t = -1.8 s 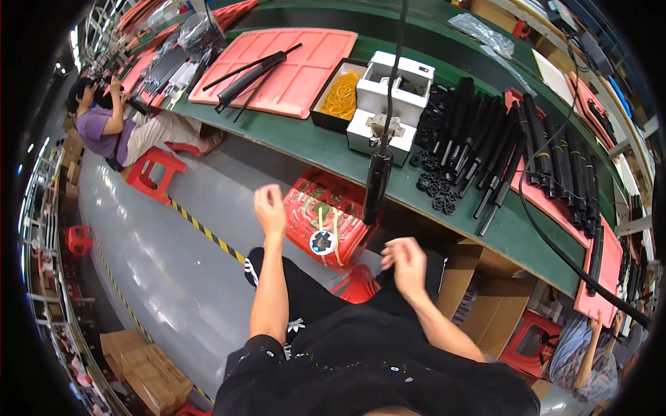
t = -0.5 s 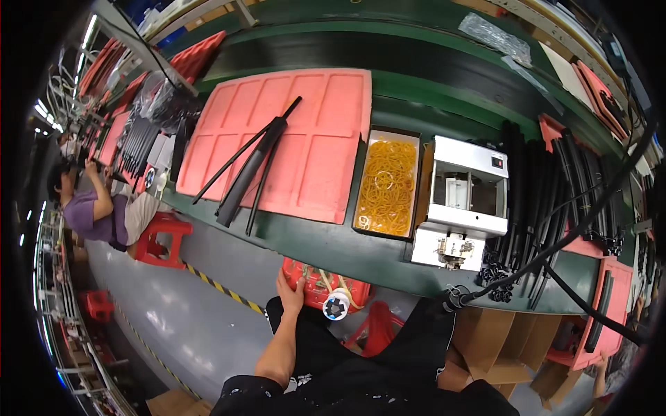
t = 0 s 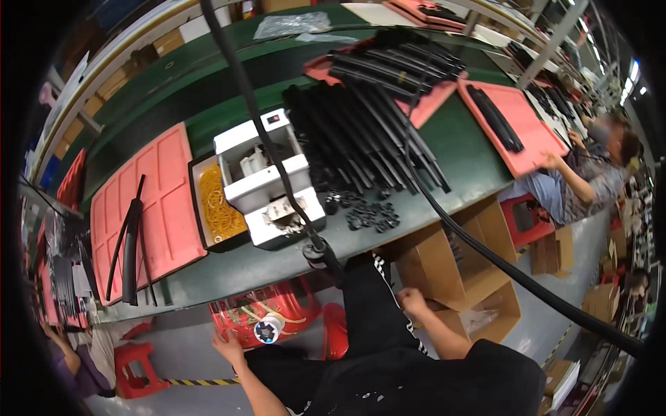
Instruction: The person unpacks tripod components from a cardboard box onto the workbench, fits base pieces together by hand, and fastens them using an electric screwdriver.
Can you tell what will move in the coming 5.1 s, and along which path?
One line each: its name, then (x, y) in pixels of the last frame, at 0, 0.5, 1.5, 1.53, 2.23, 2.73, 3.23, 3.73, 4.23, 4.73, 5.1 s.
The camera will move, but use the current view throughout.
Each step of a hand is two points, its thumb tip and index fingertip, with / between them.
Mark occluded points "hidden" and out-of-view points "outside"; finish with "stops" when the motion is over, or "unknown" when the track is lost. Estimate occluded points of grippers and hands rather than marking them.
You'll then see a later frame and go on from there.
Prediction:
left hand: (231, 328)/(212, 326) (311, 309)/(314, 298) (388, 229)/(388, 214) (388, 227)/(388, 213) unknown
right hand: (396, 296)/(398, 296) (473, 153)/(480, 143) (426, 114)/(422, 101) (425, 115)/(420, 101) (419, 123)/(417, 106) (416, 122)/(414, 105) (419, 122)/(418, 106) (418, 129)/(419, 113) (431, 142)/(434, 126) (451, 152)/(451, 149) (445, 100)/(445, 96)

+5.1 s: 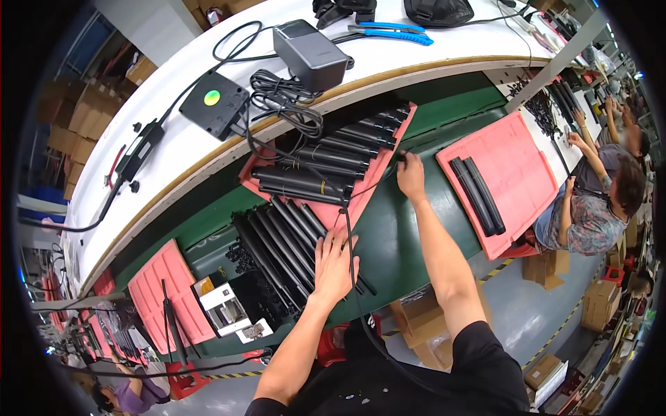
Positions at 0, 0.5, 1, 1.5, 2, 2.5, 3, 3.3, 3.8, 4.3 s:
pink tray of bundled black tripod bases: (333, 161) (334, 161) (341, 165) (358, 164) (359, 164) (356, 158) (345, 156) stops
left hand: (356, 259)/(353, 236) (360, 253)/(354, 226) (363, 255)/(353, 231) (368, 254)/(349, 232) (371, 244)/(347, 224) (365, 240)/(338, 218) (367, 335)/(364, 325) (346, 372)/(346, 372) (323, 349)/(323, 347) (331, 342)/(324, 336)
right hand: (400, 160)/(402, 152) (393, 133)/(405, 138) (407, 142)/(414, 156) (421, 167)/(418, 171) (421, 167)/(416, 170) (415, 169)/(411, 172) (400, 281)/(402, 293) (374, 345)/(376, 347) (373, 321)/(373, 325) (362, 304)/(365, 305)

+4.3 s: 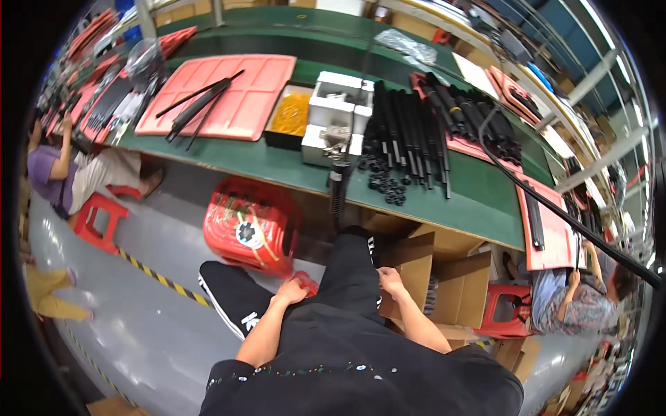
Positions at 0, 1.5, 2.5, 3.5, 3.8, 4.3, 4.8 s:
black four-legged folding tripod base: hidden (431, 185) (250, 218) (258, 230) (317, 267) (202, 291) (200, 253)
left hand: (310, 290)/(302, 283) (337, 265)/(338, 255) (241, 214)/(261, 215) (276, 273)/(263, 242) (259, 288)/(257, 268) (220, 298)/(208, 289) (213, 244)/(207, 249)
right hand: (376, 269)/(375, 275) (424, 222)/(413, 226) (284, 277)/(289, 272) (244, 235)/(247, 212) (274, 285)/(274, 273) (400, 150)/(407, 153) (419, 134)/(413, 138)

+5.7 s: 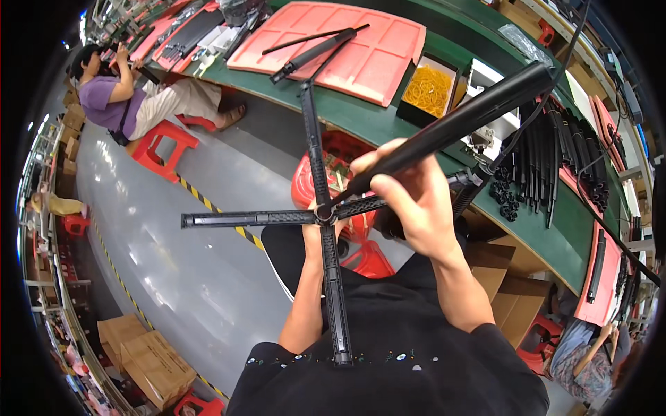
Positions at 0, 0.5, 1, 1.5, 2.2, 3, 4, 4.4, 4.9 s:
black four-legged folding tripod base: (325, 214) (347, 221) (355, 226) (355, 226) (358, 239) (360, 233) (368, 239) stops
black tripod center tube: (447, 127) (416, 153) (377, 169) (408, 188) (386, 217) (403, 211) (388, 190) (381, 188) (388, 192)
left hand: (349, 205)/(342, 202) (369, 221)/(360, 199) (369, 225)/(368, 204) (373, 229)/(367, 213) (371, 239)/(368, 221) (379, 236)/(373, 222) (386, 244)/(381, 227) stops
right hand: (375, 188)/(380, 155) (361, 213)/(355, 190) (361, 226)/(361, 204) (387, 199)/(395, 177) (370, 225)/(381, 205) (381, 146)/(335, 186) (422, 112)/(409, 163) (435, 137)/(387, 161) (389, 196)/(389, 161)

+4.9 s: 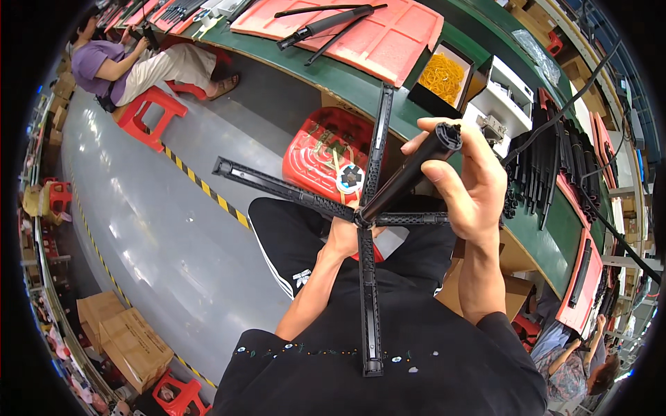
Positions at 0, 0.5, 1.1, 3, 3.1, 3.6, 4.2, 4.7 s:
black four-legged folding tripod base: (363, 218) (348, 206) (337, 251) (391, 136) (391, 139) (369, 152) (364, 183) (359, 184)
black tripod center tube: (411, 172) (359, 191) (348, 250) hidden hidden hidden hidden hidden
left hand: (385, 228)/(383, 206) (376, 212)/(368, 193) (332, 254)/(338, 247) (393, 173)/(390, 146) (396, 173)/(396, 142) (377, 170)/(372, 145) (377, 188)/(372, 162) (375, 188)/(370, 160)
right hand: (412, 176)/(416, 139) (404, 258)/(407, 230) (356, 247)/(351, 217) (376, 123)/(385, 107) (362, 136)/(375, 114) (332, 159)/(351, 134) (334, 182)/(354, 162) (335, 191)/(352, 147)

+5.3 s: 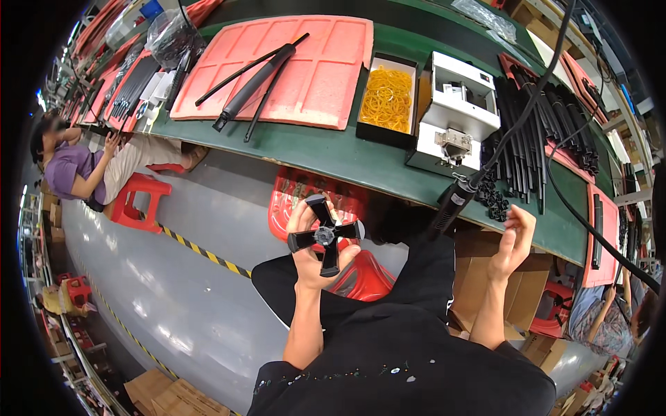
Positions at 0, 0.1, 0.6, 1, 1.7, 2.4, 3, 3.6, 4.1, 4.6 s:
black four-legged folding tripod base: (325, 237) (326, 237) (320, 235) (317, 236) (332, 227) (332, 226) (331, 223) (339, 207) (344, 230) (353, 244)
black tripod center tube: (325, 235) (326, 234) (318, 236) (315, 236) (332, 225) (332, 223) (333, 217) (342, 204) (354, 228) (365, 244)
small black plastic cap: hidden hidden hidden hidden hidden (417, 237) (345, 199) (352, 180) (368, 213) (404, 234)
left hand: (360, 248)/(308, 202) (361, 250)/(303, 201) (353, 250)/(290, 204) (352, 250)/(303, 220) (369, 255)/(316, 219) (366, 246)/(315, 222) (357, 257)/(316, 200) (324, 197)/(331, 209) (342, 233)/(335, 235) (370, 264)/(352, 255)
right hand: (510, 230)/(514, 207) (515, 220)/(521, 208) (510, 220)/(518, 204) (500, 219)/(509, 206) (531, 209)/(534, 201) (403, 250)/(412, 215) (346, 213)/(337, 188) (354, 192)/(344, 169) (368, 228)/(358, 200) (403, 250)/(402, 220)

